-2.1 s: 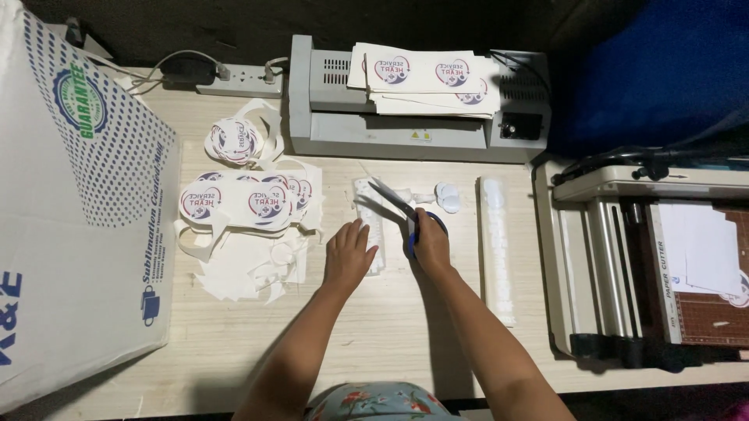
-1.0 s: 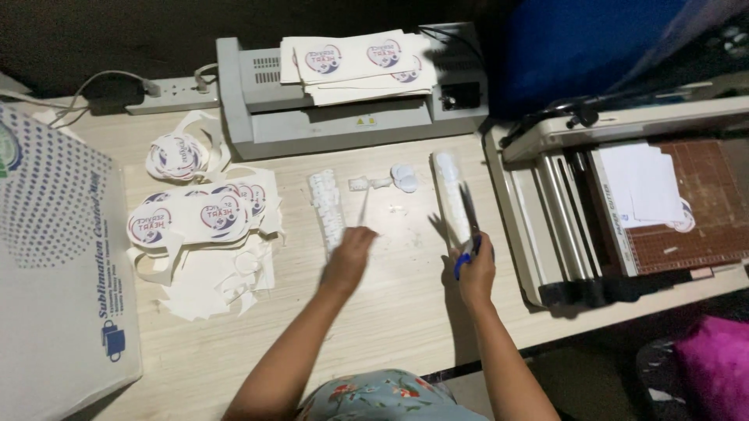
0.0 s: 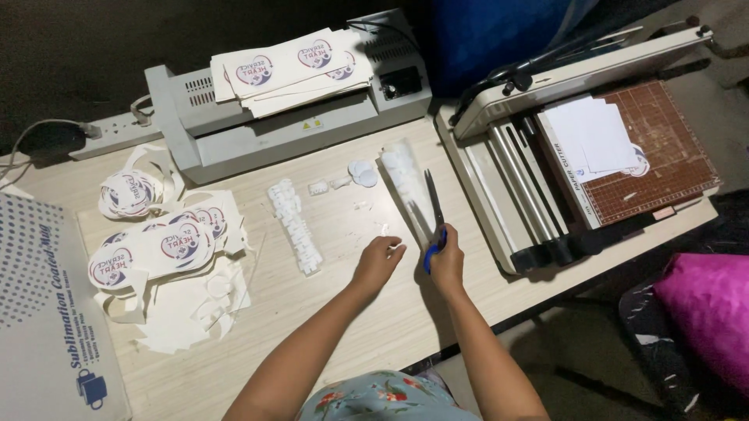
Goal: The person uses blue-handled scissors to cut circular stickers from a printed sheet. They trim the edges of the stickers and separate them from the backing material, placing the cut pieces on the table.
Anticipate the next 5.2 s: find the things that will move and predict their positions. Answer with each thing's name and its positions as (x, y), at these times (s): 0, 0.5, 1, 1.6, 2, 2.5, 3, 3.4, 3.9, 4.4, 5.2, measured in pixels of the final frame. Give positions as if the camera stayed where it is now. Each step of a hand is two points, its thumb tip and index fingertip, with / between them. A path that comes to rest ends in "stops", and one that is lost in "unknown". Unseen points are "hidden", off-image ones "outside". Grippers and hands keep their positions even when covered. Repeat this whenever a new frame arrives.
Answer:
blue-handled scissors: (433, 227) (431, 228) (379, 184) (262, 212) (284, 269) (255, 333) (252, 333) (238, 333) (234, 271) (281, 264) (276, 316)
translucent printed sticker strip: (411, 196) (414, 249) (323, 248) (157, 339) (143, 310) (150, 322) (143, 328) (161, 334) (174, 350) (173, 263) (200, 281)
left hand: (404, 248)/(399, 242) (401, 213)/(402, 217) (311, 267)/(320, 238) (220, 325)/(235, 287) (181, 285)/(163, 265) (189, 295)/(175, 272) (175, 299)/(162, 276) (178, 309)/(164, 291) (206, 312)/(200, 298) (189, 249)/(190, 234) (223, 262)/(220, 253)
right hand: (429, 243)/(443, 225) (409, 248)/(424, 225) (371, 208)/(370, 181) (230, 258)/(248, 215) (277, 334)/(271, 261) (269, 407)/(249, 329) (249, 391)/(247, 341) (240, 378)/(240, 344) (221, 321)/(216, 278) (283, 314)/(266, 256) (278, 376)/(269, 316)

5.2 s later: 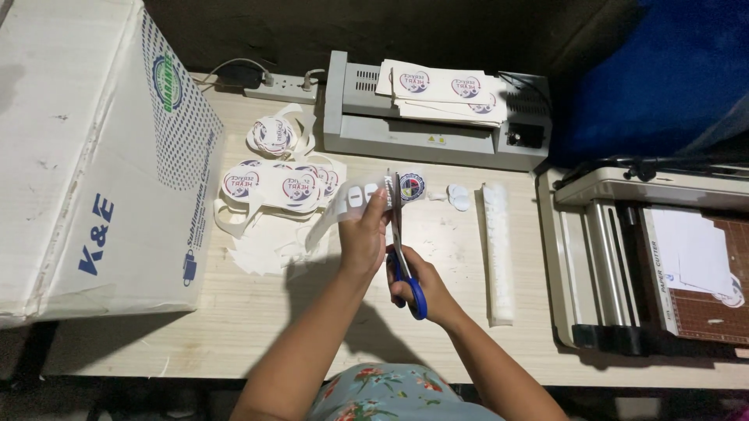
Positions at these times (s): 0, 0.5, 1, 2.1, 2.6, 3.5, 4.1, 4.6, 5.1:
blue-handled scissors: (399, 250) (394, 256) (395, 271) (451, 226) (445, 217) (420, 259) (415, 263) (426, 261) (429, 259)
translucent printed sticker strip: (357, 199) (354, 203) (363, 216) (358, 235) (345, 240) stops
small round logo sticker piece: hidden hidden hidden (419, 239) (409, 238) (398, 213) (393, 208) (408, 215) (413, 219)
left hand: (379, 193)/(376, 186) (380, 197)/(378, 194) (387, 215)/(388, 212) (388, 254)/(396, 265) (406, 236)/(405, 239) (395, 213)/(389, 215) (396, 211)/(399, 216) (413, 218)/(412, 229) (419, 223)/(418, 230)
right hand: (396, 290)/(382, 254) (383, 285)/(380, 263) (389, 286)/(382, 276) (427, 239)/(440, 222) (421, 240)/(429, 215) (429, 311)/(399, 262) (415, 312)/(398, 268) (428, 314)/(405, 260) (438, 317)/(407, 256)

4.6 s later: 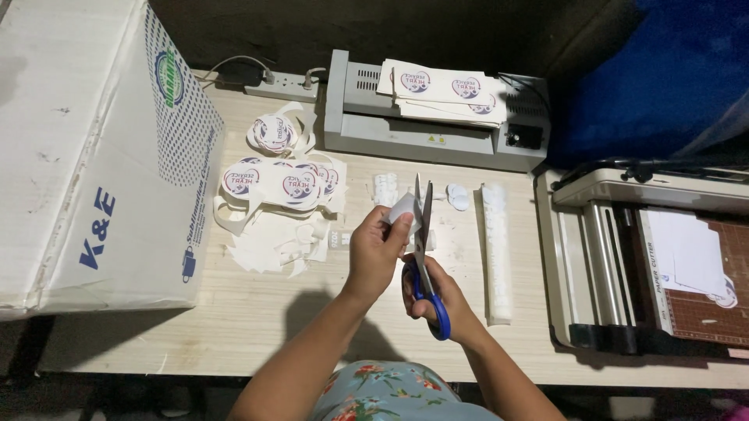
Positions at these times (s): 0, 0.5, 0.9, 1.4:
right hand: (423, 312)/(401, 259) (432, 316)/(402, 255) (434, 316)/(401, 258) (440, 319)/(409, 255)

